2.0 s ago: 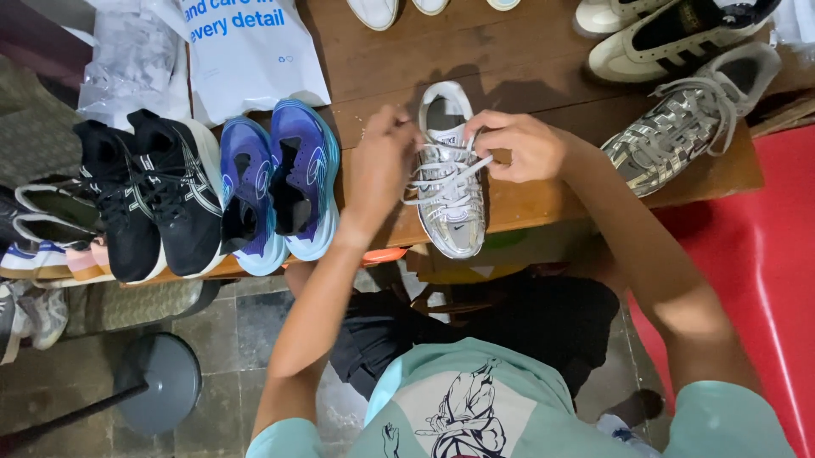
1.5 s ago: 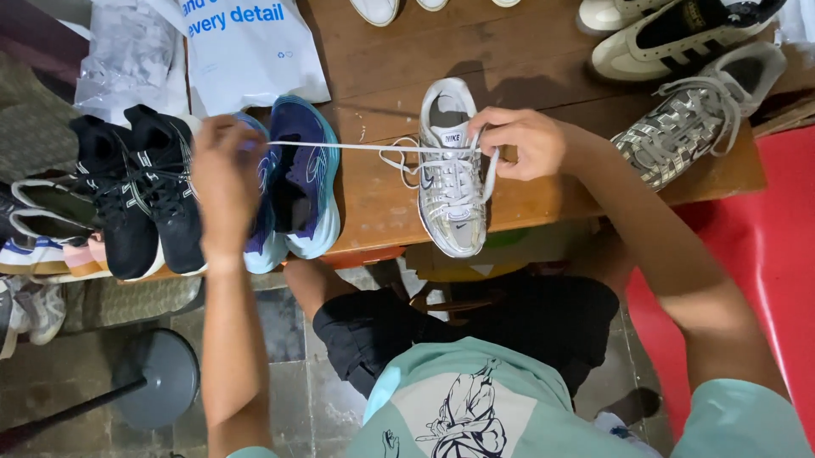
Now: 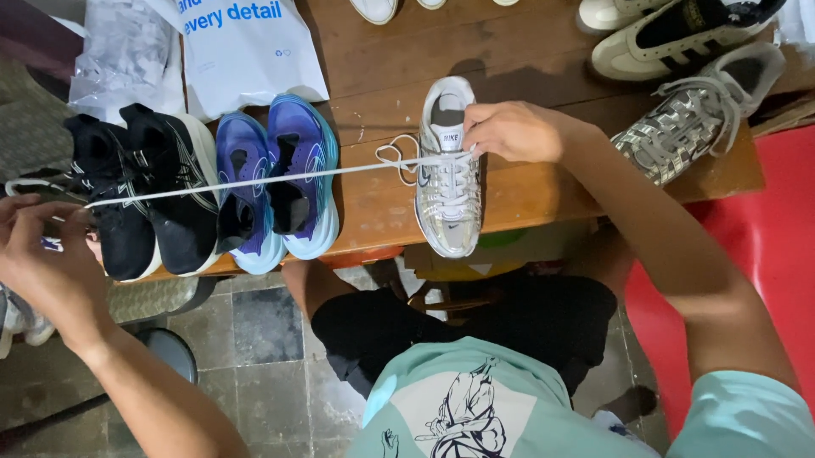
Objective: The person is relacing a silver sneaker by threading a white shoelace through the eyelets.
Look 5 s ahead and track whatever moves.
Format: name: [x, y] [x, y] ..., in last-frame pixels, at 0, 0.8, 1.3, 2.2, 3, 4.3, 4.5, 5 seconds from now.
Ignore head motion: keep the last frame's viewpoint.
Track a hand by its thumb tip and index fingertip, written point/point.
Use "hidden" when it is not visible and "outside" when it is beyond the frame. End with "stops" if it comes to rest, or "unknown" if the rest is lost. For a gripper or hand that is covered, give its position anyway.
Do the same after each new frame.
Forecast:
white shoelace: [414, 162] [375, 183] [478, 168] [471, 162] [445, 168] [458, 166] [456, 167] [455, 179]
left hand: [77, 213]/[77, 209] [177, 110]/[168, 109] [417, 155]/[417, 141] [423, 157]/[422, 161] [401, 149]/[403, 152] [332, 144]/[341, 132] [317, 151]/[331, 128] [377, 163]/[376, 164]
right hand: [480, 153]/[470, 153] [386, 183]/[348, 115] [566, 51]/[559, 26] [576, 89]/[578, 71] [423, 149]/[422, 136] [567, 189]/[574, 178] [567, 189]/[569, 180] [546, 203]/[535, 192]

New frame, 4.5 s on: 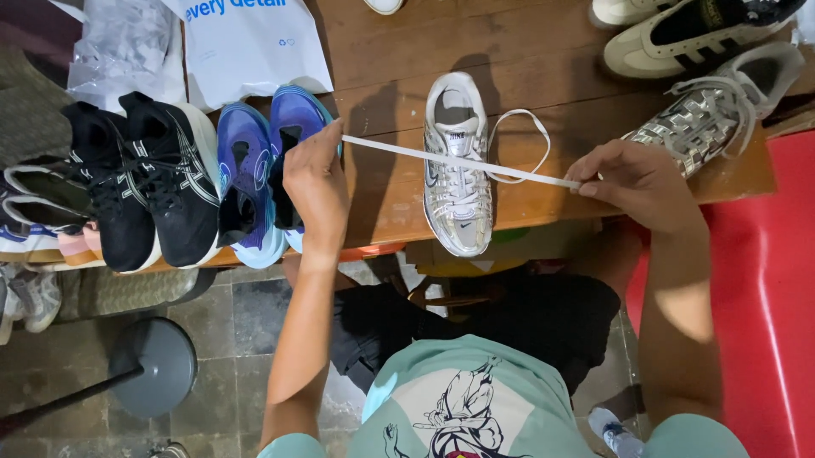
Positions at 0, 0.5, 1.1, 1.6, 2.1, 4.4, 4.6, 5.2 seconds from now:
white shoelace: [466, 164] [465, 176] [461, 189] [462, 189] [463, 189] [476, 147] [480, 142] [482, 142]
left hand: [324, 145]/[339, 121] [386, 158]/[385, 159] [435, 162]/[429, 165] [437, 162]/[432, 166] [442, 159]/[438, 164] [431, 153]/[439, 134] [431, 153]/[435, 148] [436, 159]/[438, 160]
right hand: [579, 188]/[582, 179] [557, 202]/[545, 190] [447, 145]/[454, 142] stops

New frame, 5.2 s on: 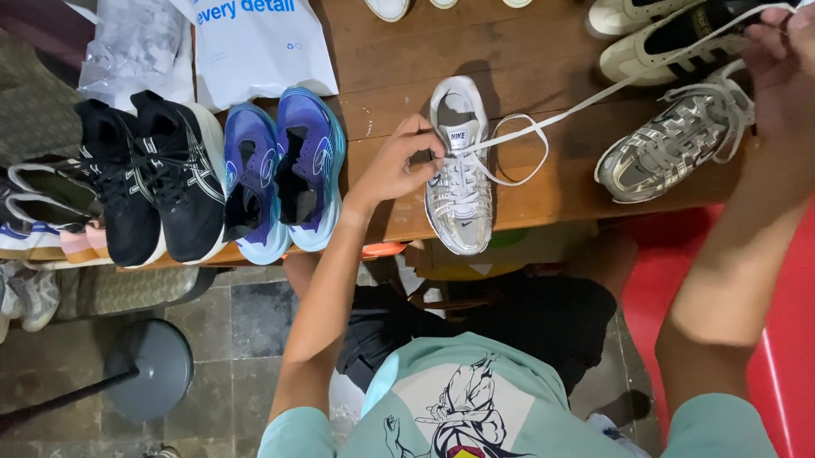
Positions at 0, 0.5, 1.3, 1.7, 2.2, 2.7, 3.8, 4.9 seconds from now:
white and silver Nike sneaker: [458, 167] [459, 167] [450, 168] [449, 168] [450, 168] [453, 167] [453, 170] [452, 182]
white shoelace: [484, 148] [484, 151] [452, 161] [452, 164] [451, 167] [458, 165] [464, 155] [463, 164]
left hand: [440, 163]/[442, 164] [436, 153]/[444, 159] [423, 151]/[433, 144] [428, 161]/[430, 161] [425, 164]/[432, 161] [427, 162]/[438, 161] [441, 142]/[444, 130] [454, 137]/[455, 148]
right hand: [796, 14]/[789, 16] [693, 50]/[700, 36] [460, 159]/[458, 145] [464, 150]/[466, 147] [460, 156]/[460, 151] [475, 139]/[480, 139] [487, 117]/[486, 121] [490, 106]/[488, 112]

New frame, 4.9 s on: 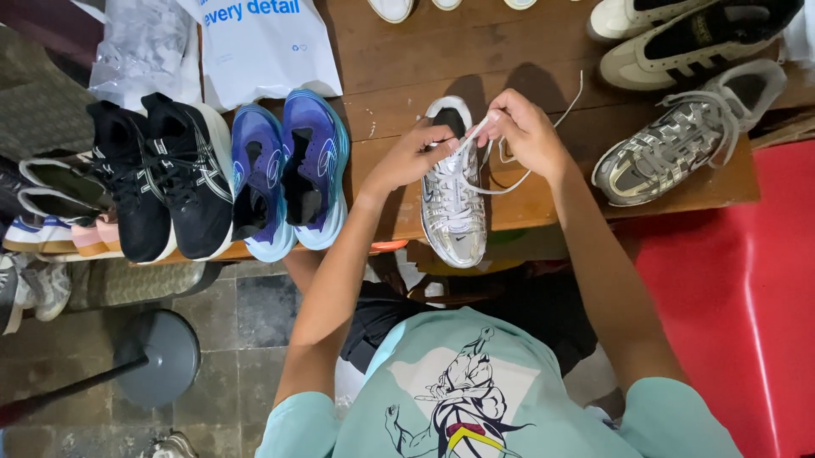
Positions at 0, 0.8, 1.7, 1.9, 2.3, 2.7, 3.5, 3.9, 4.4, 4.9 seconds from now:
white shoelace: [465, 165] [452, 174] [456, 153] [462, 153] [467, 158] [471, 179] [476, 168] [481, 163] [468, 200] [432, 175]
left hand: [456, 139]/[457, 150] [443, 133]/[456, 133] [431, 109]/[454, 136] [440, 98]/[464, 136] [436, 144]/[434, 171] [418, 257]/[403, 281] [448, 174]/[443, 163] [458, 173]/[454, 162] [451, 182]/[466, 168] [291, 184]/[315, 179]
right hand: [492, 109]/[489, 115] [464, 180]/[475, 171] [462, 146]/[469, 147] [470, 152]/[474, 147] [506, 170]/[504, 157] [532, 171]/[530, 165] [554, 174]/[550, 175] [566, 167]/[565, 167] [502, 182]/[489, 171] [456, 172]/[442, 164]

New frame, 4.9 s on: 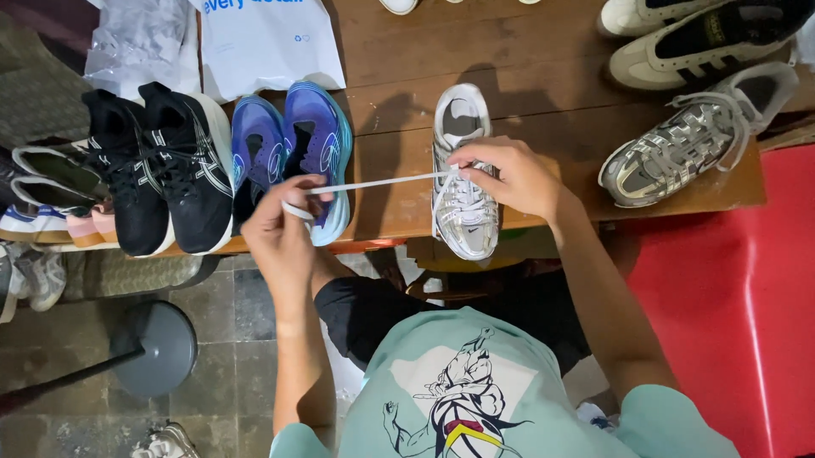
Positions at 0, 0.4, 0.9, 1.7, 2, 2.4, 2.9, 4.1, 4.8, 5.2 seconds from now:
white shoelace: [439, 177] [443, 175] [460, 163] [481, 167] [474, 176] [457, 179] [448, 181] [457, 182] [471, 158] [482, 147]
left hand: [296, 184]/[321, 179] [308, 167]/[322, 163] [323, 164]/[325, 154] [396, 171]/[400, 155] [412, 163]/[414, 155] [440, 153]/[433, 149] [443, 155]/[440, 155] [460, 154]/[447, 139] [456, 155]/[456, 153] [457, 157]/[458, 152]
right hand: [463, 173]/[449, 164] [489, 175]/[477, 163] [522, 170]/[511, 161] [592, 191]/[582, 181] [550, 176]/[545, 159] [458, 148]/[458, 145] [458, 149]/[458, 148] [460, 145]/[459, 148] [628, 69]/[626, 63] [804, 51]/[805, 52]

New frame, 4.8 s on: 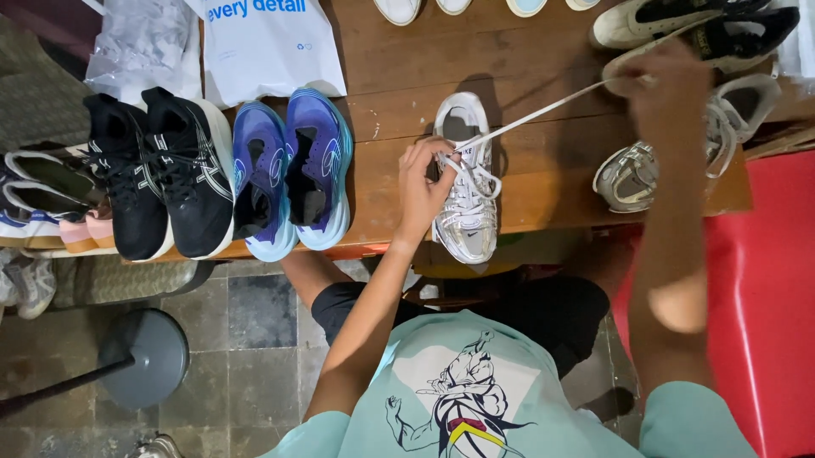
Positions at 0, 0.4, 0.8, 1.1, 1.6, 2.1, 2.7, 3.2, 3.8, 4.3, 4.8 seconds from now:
white and silver Nike sneaker: [463, 179] [466, 179] [467, 176] [467, 180] [446, 165] stops
white shoelace: [474, 159] [481, 151] [495, 147] [469, 175] [469, 175] [446, 165] [449, 155] [446, 151] [411, 135] [432, 174] [453, 171]
left hand: [454, 159]/[455, 158] [455, 162]/[457, 156] [445, 164]/[449, 159] [460, 141]/[461, 149] [443, 119]/[438, 131] [444, 118]/[434, 132] [446, 122]/[445, 130] [450, 129]/[447, 131] [339, 56]/[362, 76] [400, 92]/[406, 68] [441, 119]/[434, 136]
right hand: [619, 79]/[617, 73] [782, 64]/[784, 65] [622, 99]/[627, 85] [481, 187]/[498, 151] [457, 159]/[478, 124] [460, 127]/[464, 125] [468, 119]/[468, 120] [490, 114]/[488, 105] [445, 160]/[425, 153] [453, 144]/[445, 139] [464, 133]/[470, 127]

